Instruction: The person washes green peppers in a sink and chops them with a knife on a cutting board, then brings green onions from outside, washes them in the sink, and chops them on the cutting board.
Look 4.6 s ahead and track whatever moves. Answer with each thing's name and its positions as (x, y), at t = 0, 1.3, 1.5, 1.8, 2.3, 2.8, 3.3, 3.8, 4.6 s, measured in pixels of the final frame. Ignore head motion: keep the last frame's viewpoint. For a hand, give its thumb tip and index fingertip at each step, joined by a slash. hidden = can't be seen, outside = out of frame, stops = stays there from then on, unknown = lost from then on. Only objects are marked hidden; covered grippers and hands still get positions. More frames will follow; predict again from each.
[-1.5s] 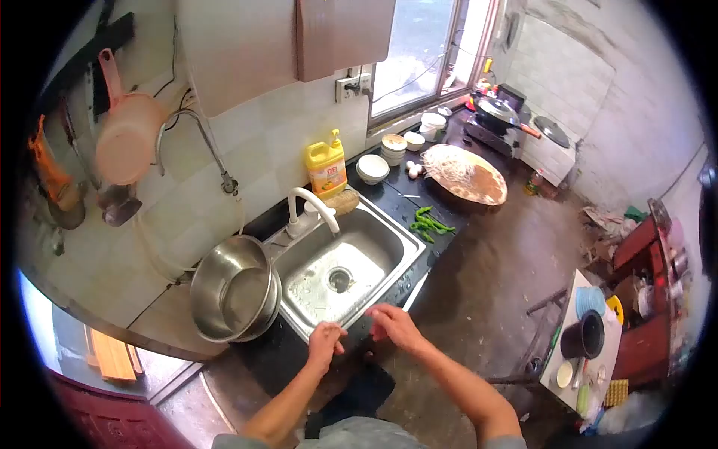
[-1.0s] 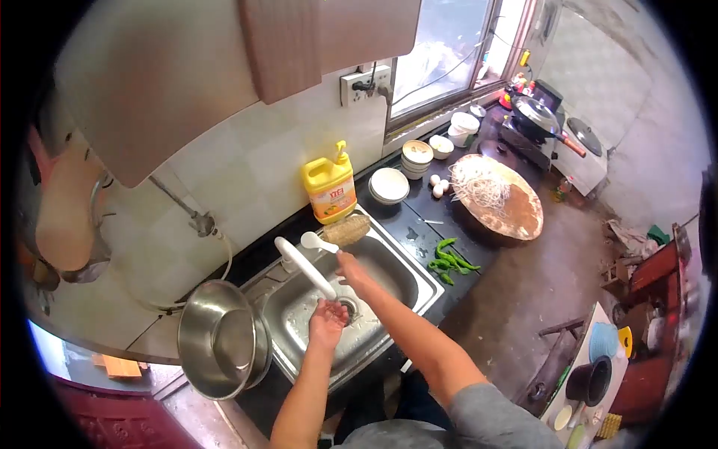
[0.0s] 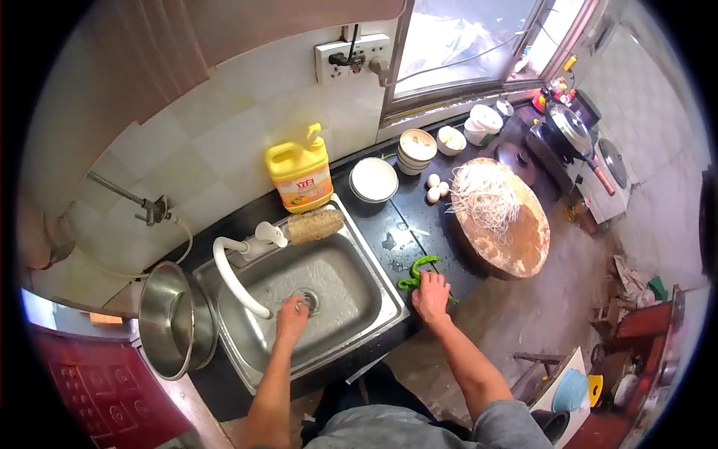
bunch of green peppers: (421, 273) (292, 325) (294, 321) (285, 322) (272, 333) (298, 330) (268, 325) (291, 322) (282, 325)
left hand: (303, 307)/(301, 300) (283, 320)/(289, 314) (280, 318)/(285, 310) (283, 323)/(281, 316) (257, 321)/(265, 312) (297, 328)/(294, 314) (270, 323)/(263, 316) (289, 310)/(284, 306) (282, 319)/(283, 310)
right hand: (418, 292)/(423, 272) (293, 300)/(295, 310) (294, 305)/(294, 307) (294, 327)/(290, 320) (297, 297)/(289, 309) (414, 297)/(418, 285) (261, 311)/(266, 304) (354, 279)/(359, 254) (268, 316)/(259, 297)

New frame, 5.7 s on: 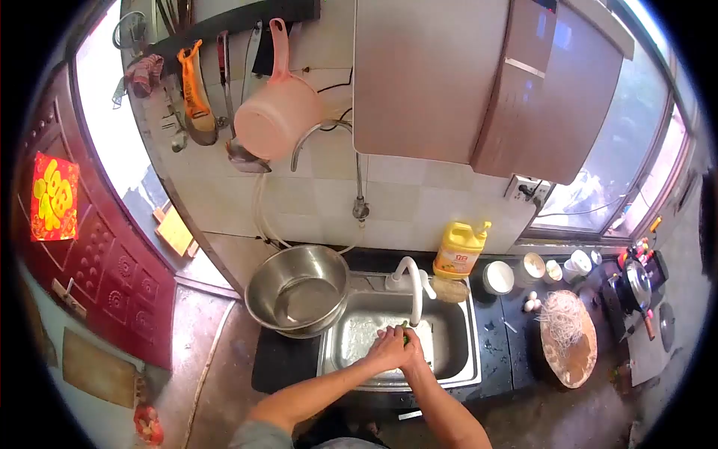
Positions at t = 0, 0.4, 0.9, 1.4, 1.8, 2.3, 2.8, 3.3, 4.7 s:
bunch of green peppers: (404, 335) (358, 323) (360, 318) (352, 325) (365, 346) (528, 418) (580, 421) (594, 375) (590, 332)
black-handled cleaver: (265, 47) (265, 47) (282, 23) outside (417, 108) (518, 365) (594, 403) (574, 349) (556, 350)
left hand: (407, 339)/(405, 330) (351, 177)/(347, 176) outside unknown
right hand: (406, 329)/(394, 330) (358, 304)/(353, 306) (361, 296)/(352, 300) (352, 305)/(344, 306) (366, 328)/(359, 327) (544, 399)/(532, 394) (591, 406)/(590, 405) (591, 367)/(594, 364) (596, 344)/(595, 337)

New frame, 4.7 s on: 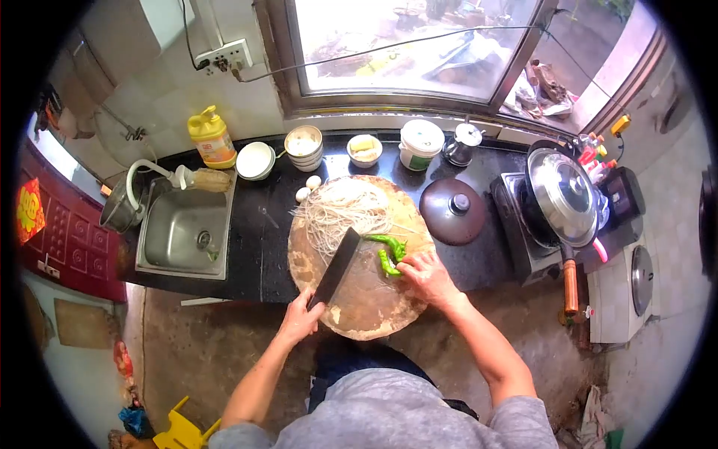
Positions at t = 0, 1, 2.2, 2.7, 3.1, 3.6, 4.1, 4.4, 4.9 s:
bunch of green peppers: (389, 253) (389, 270) (388, 270) (387, 269) (387, 270) (385, 268) (377, 253) stops
black-handled cleaver: (335, 267) (379, 305) (386, 301) (385, 296) (389, 294) (393, 291) (255, 255) (251, 240) (262, 229)
egg: (303, 194) (303, 194) (303, 194) (303, 194) (303, 194) (303, 194) (303, 194) (269, 212) (304, 177)
left hand: (323, 306)/(320, 302) (357, 341)/(350, 337) (366, 333)/(360, 330) (362, 331)/(355, 328) (365, 328)/(361, 325) (365, 330)/(359, 326) (265, 290)/(254, 286) (253, 267)/(245, 262) (259, 256)/(255, 253)
right hand: (408, 280)/(401, 266) (399, 310)/(398, 305) (401, 309)/(399, 304) (400, 306)/(398, 300) (399, 306)/(399, 300) (400, 305)/(399, 301) (305, 238)/(296, 225) (268, 224)/(263, 215) (303, 175)/(306, 164)

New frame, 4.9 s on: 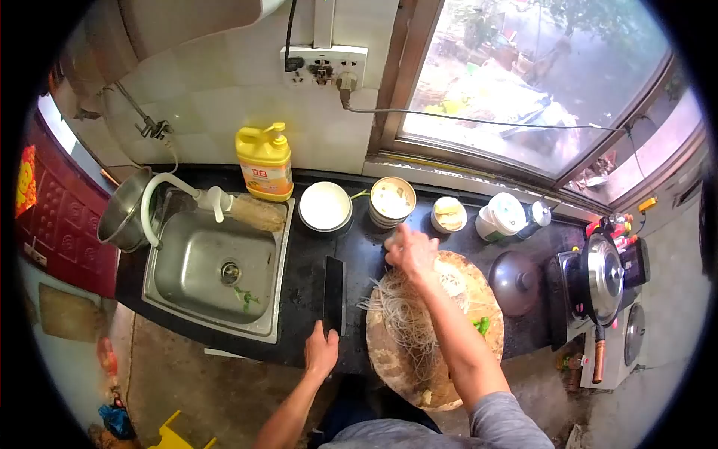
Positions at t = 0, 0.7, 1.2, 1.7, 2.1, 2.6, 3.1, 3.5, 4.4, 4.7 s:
bunch of green peppers: (481, 327) (481, 327) (467, 347) (473, 349) (469, 348) (468, 347) (468, 349) (470, 350) (475, 351) (467, 350)
black-handled cleaver: (333, 295) (344, 309) (383, 329) (474, 379) (477, 382) (481, 379) (486, 370) (489, 366) (484, 381) (466, 381)
left hand: (333, 330)/(320, 320) (344, 346)/(327, 335) (381, 372)/(366, 363) (451, 411)/(444, 408) (454, 414)/(451, 412) (461, 408)/(458, 408) (467, 404)/(462, 403) (468, 400)/(463, 398) (460, 413)/(454, 411) (448, 416)/(442, 406)
right hand: (397, 243)/(402, 231) (448, 255)/(449, 250) (466, 365)/(460, 361) (497, 371)/(499, 367) (486, 372)/(488, 367) (487, 372)/(489, 369) (487, 373)/(489, 370) (490, 372)/(491, 369) (503, 337)/(500, 331) (496, 350)/(495, 342)

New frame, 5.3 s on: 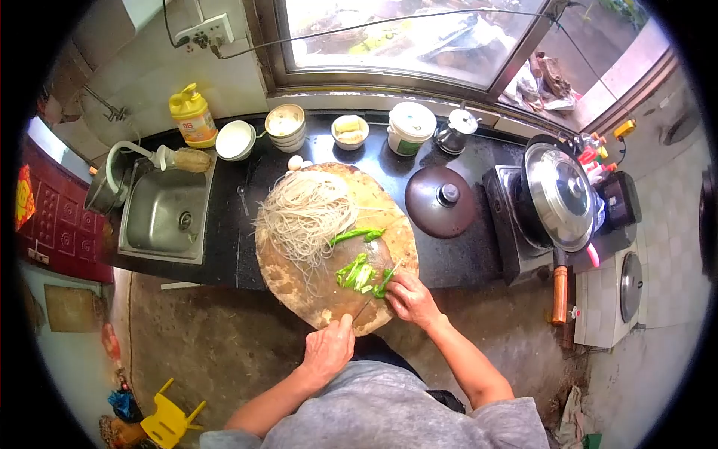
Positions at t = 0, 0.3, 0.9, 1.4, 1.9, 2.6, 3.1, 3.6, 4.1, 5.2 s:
bunch of green peppers: (361, 269) (363, 269) (363, 269) (363, 270) (366, 271) (374, 273) (366, 278) (366, 278) (366, 278) (361, 284)
black-handled cleaver: (377, 288) (381, 281) (384, 279) (386, 278) (383, 283) (389, 284) (370, 278) (356, 281) (339, 282) (382, 292)
left hand: (351, 330)/(346, 329) (354, 327)/(350, 325) (353, 323)/(350, 319) (358, 321)/(354, 316) (355, 323)/(351, 322) (361, 323)/(357, 319) (353, 313)/(346, 311) (335, 320)/(331, 320) (319, 321)/(315, 322) (357, 328)/(352, 323)
right hand: (392, 297)/(391, 288) (389, 296)/(390, 291) (388, 293)/(391, 288) (389, 294)/(392, 289) (392, 296)/(391, 292) (397, 297)/(397, 295) (411, 270)/(413, 261) (410, 272)/(418, 268) (385, 254)/(378, 241) (391, 302)/(391, 298)

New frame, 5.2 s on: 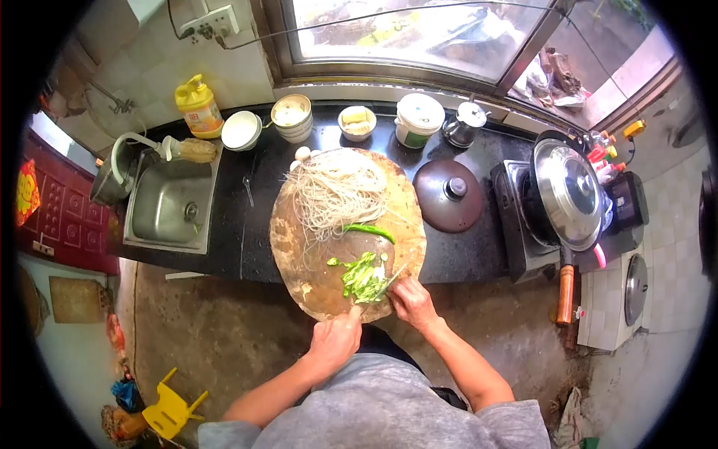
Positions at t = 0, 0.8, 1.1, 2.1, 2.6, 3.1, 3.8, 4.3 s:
black-handled cleaver: (386, 285) (379, 281) (382, 274) (381, 275) (383, 302) (365, 295) (379, 279) (381, 284)
left hand: (359, 321)/(355, 316) (351, 318)/(346, 313) (355, 314)/(351, 310) (357, 316)/(352, 312) (354, 333)/(348, 328) (341, 334)/(332, 332) (356, 313)/(350, 313) (354, 324)/(350, 320)
right hand: (395, 295)/(395, 291) (392, 285)/(393, 280) (394, 286)/(395, 284) (399, 281)/(399, 277) (393, 240)/(393, 231) (413, 283)/(409, 272) (393, 282)/(394, 277) (396, 285)/(398, 280)

